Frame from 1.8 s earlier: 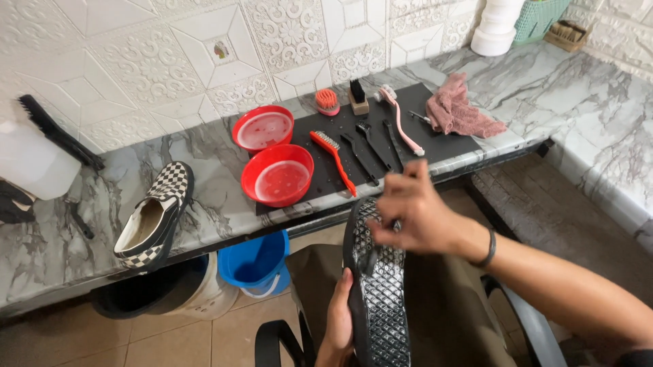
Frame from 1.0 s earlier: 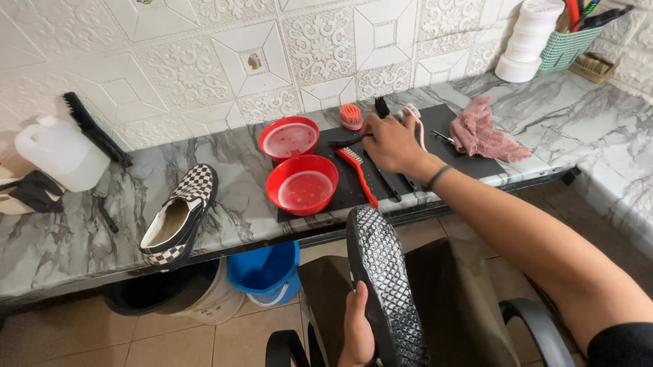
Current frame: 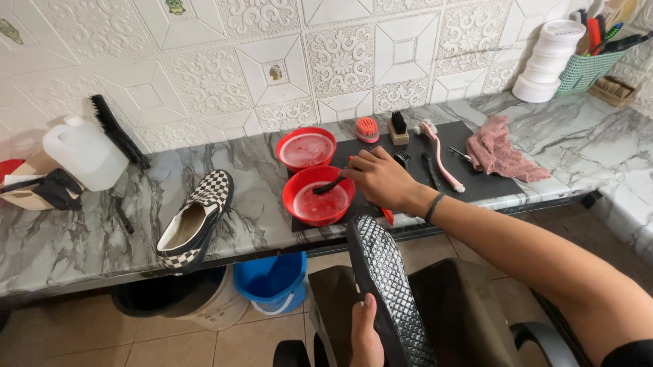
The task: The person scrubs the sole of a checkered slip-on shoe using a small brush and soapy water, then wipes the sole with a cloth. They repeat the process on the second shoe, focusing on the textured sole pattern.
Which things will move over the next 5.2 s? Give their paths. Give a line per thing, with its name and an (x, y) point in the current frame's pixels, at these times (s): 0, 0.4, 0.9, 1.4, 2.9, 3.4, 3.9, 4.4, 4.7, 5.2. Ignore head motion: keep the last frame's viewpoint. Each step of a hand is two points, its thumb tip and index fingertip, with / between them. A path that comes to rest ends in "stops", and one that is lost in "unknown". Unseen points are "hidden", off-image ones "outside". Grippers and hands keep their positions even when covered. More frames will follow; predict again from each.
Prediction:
checkered slip-on shoe: (388, 294) (385, 298) (371, 300) (374, 300) (354, 297) (349, 300) (339, 297) (312, 302) (304, 300) (310, 296)
small black brush: (339, 181) (345, 189) (429, 212) (440, 301) (426, 331) (445, 307) (432, 337) (357, 186) (337, 193) (382, 212)
left hand: (370, 292)/(363, 323) (366, 294)/(364, 311) (343, 298)/(357, 278) (359, 301)/(360, 282) (343, 310)/(343, 290) (332, 310)/(324, 279) (324, 319)/(321, 283) (284, 318)/(295, 279) (282, 316)/(287, 288) (298, 308)/(296, 288)
right hand: (360, 180)/(340, 175) (365, 185)/(345, 179) (453, 216)/(438, 208) (439, 303)/(441, 297) (425, 329)/(424, 328) (438, 307)/(439, 308) (430, 328)/(429, 327) (377, 192)/(367, 184) (352, 193)/(345, 191) (395, 217)/(381, 210)

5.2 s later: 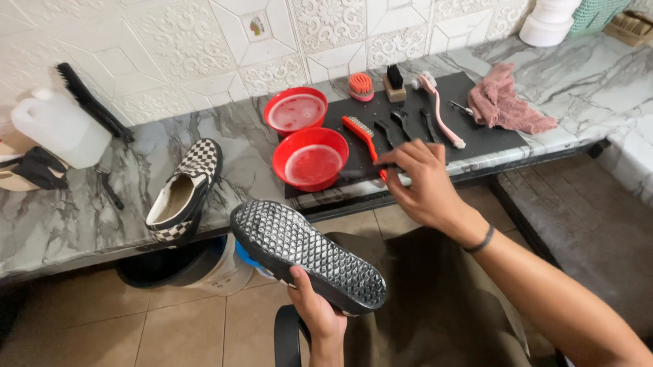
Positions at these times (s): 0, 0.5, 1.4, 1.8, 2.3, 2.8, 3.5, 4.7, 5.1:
checkered slip-on shoe: (307, 257) (327, 255) (315, 255) (347, 258) (339, 254) (343, 253) (318, 254) (325, 251) (320, 258)
small black brush: (377, 169) (435, 263) (416, 272) (396, 258) (396, 265) (398, 288) (433, 227) (423, 106) (431, 130)
pink cloth: (504, 103) (504, 103) (504, 103) (504, 103) (504, 103) (504, 103) (504, 103) (504, 103) (503, 85)
left hand: (295, 269)/(294, 250) (355, 269)/(320, 243) (333, 271)/(307, 255) (342, 262)/(333, 235) (346, 268)/(326, 238) (346, 268)/(331, 238) (337, 276)/(305, 251) (350, 276)/(330, 253) (341, 280)/(324, 260)
right hand: (391, 173)/(376, 167) (410, 252)/(438, 264) (387, 260)/(417, 271) (372, 245)/(402, 251) (369, 255)/(400, 259) (365, 285)/(400, 284) (401, 223)/(426, 238) (426, 119)/(420, 110) (477, 98)/(511, 82)

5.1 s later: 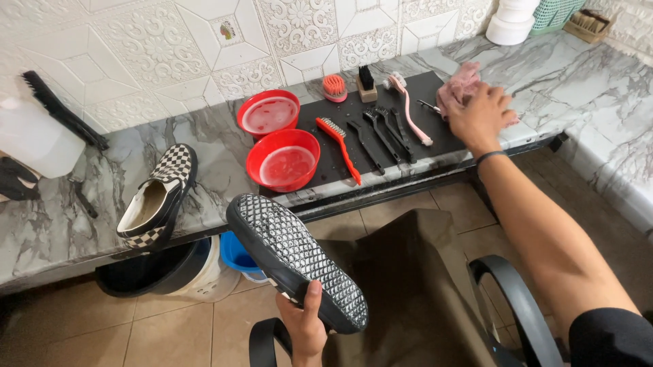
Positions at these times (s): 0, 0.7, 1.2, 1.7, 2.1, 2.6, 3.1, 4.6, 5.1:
checkered slip-on shoe: (296, 263) (310, 219) (309, 204) (330, 197) (351, 214) (355, 234) (338, 237) (362, 282) (367, 266)
pink cloth: (464, 90) (552, 91) (438, 276) (432, 276) (499, 222) (510, 205) (441, 267) (435, 250) (471, 221)
left hand: (316, 284)/(301, 265) (322, 240)/(309, 215) (322, 256)/(336, 232) (356, 256)/(369, 221) (359, 270)/(357, 220) (359, 274)/(360, 244) (325, 258)/(346, 232) (349, 286)/(351, 265) (351, 289)/(362, 278)
right hand: (445, 102)/(476, 86) (562, 80)/(553, 85) (425, 279)/(408, 261) (409, 275)/(390, 221) (452, 237)/(444, 179) (488, 201)/(482, 169) (422, 263)/(408, 234) (384, 262)/(355, 237) (415, 198)/(400, 170)

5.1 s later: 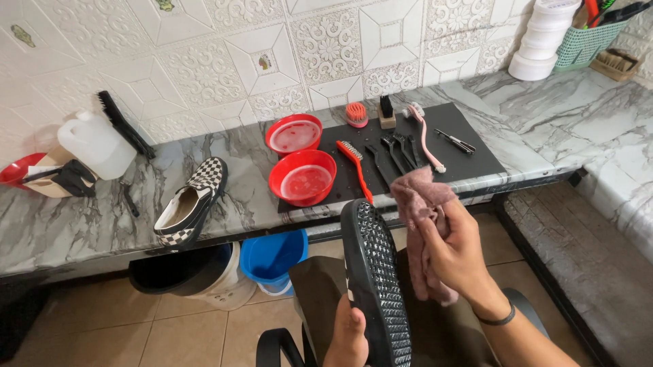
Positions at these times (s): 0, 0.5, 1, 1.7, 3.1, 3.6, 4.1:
checkered slip-on shoe: (374, 283) (366, 281) (359, 273) (358, 284) (347, 286) (348, 273) (341, 266)
pink cloth: (423, 224) (411, 237) (416, 240) (366, 226) (360, 245) (364, 222) (385, 251)
left hand: (356, 304)/(369, 295) (356, 297)/(362, 307) (347, 286)/(370, 261) (354, 292)/(358, 283) (329, 276)/(354, 263) (347, 276)/(359, 280) (326, 274)/(338, 292)
right hand: (414, 215)/(402, 188) (404, 215)/(394, 203) (420, 247)/(421, 217) (389, 272)/(381, 235) (361, 259)/(363, 264) (373, 271)/(359, 259) (386, 268)/(376, 257)

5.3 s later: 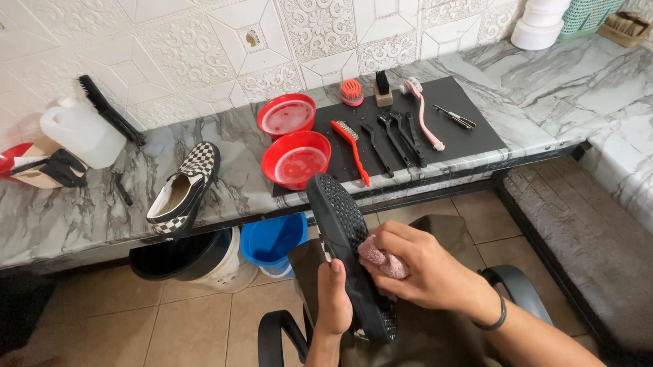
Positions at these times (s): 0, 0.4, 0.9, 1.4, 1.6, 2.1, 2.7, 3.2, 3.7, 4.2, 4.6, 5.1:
checkered slip-on shoe: (347, 255) (351, 257) (355, 260) (344, 251) (335, 254) (314, 246) (221, 173) (229, 191) stops
checkered slip-on shoe: (184, 189) (184, 189) (184, 189) (184, 189) (184, 189) (184, 189) (184, 189) (184, 181) (176, 179) (107, 171) (43, 262) (226, 238)
small black brush: (406, 136) (406, 136) (406, 136) (406, 136) (406, 136) (406, 136) (406, 136) (407, 135) (392, 100) (311, 114) (304, 132) (354, 180)
pink cloth: (383, 257) (383, 262) (387, 270) (368, 262) (385, 273) (352, 276) (492, 115) (503, 110) stops
left hand: (340, 258)/(332, 283) (347, 258)/(335, 283) (345, 259)/(334, 282) (334, 254)/(350, 276) (327, 254)/(322, 281) (311, 246)/(331, 264) (251, 189)/(221, 195) (216, 175)/(193, 185) (202, 197)/(191, 192) (133, 190)/(131, 198) (51, 314)/(74, 260) (233, 273)/(249, 236)
right hand: (370, 265)/(376, 260) (377, 268)/(376, 261) (372, 269)/(379, 266) (372, 287)/(368, 263) (385, 281)/(386, 268) (372, 304)/(372, 302) (512, 115)/(509, 104) (410, 132)/(416, 125) (403, 110)/(401, 103) (326, 117)/(318, 110) (322, 130)/(316, 125) (374, 182)/(363, 176)

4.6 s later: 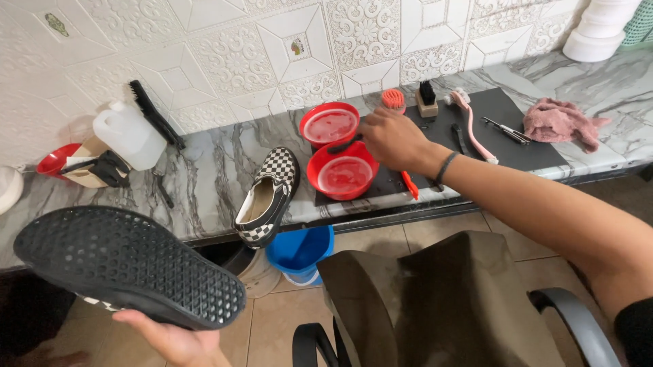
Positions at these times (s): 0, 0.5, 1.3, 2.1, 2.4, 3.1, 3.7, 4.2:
checkered slip-on shoe: (131, 267) (322, 249) (426, 228) (425, 243) (435, 239) (430, 245) (426, 248) (434, 245)
small black brush: (354, 141) (411, 192) (513, 286) (529, 256) (506, 263) (517, 239) (510, 244) (489, 280)
left hand: (117, 316)/(131, 261) (290, 284)/(300, 245) (391, 260)/(388, 255) (380, 261)/(377, 246) (394, 264)/(390, 252) (395, 267)/(394, 259) (394, 269)/(386, 253) (401, 263)/(393, 249)
right hand: (368, 139)/(361, 134) (425, 194)/(414, 188) (484, 263)/(519, 287) (495, 235)/(523, 258) (478, 239)/(512, 259) (483, 227)/(511, 249) (481, 229)/(508, 251) (462, 253)/(493, 273)

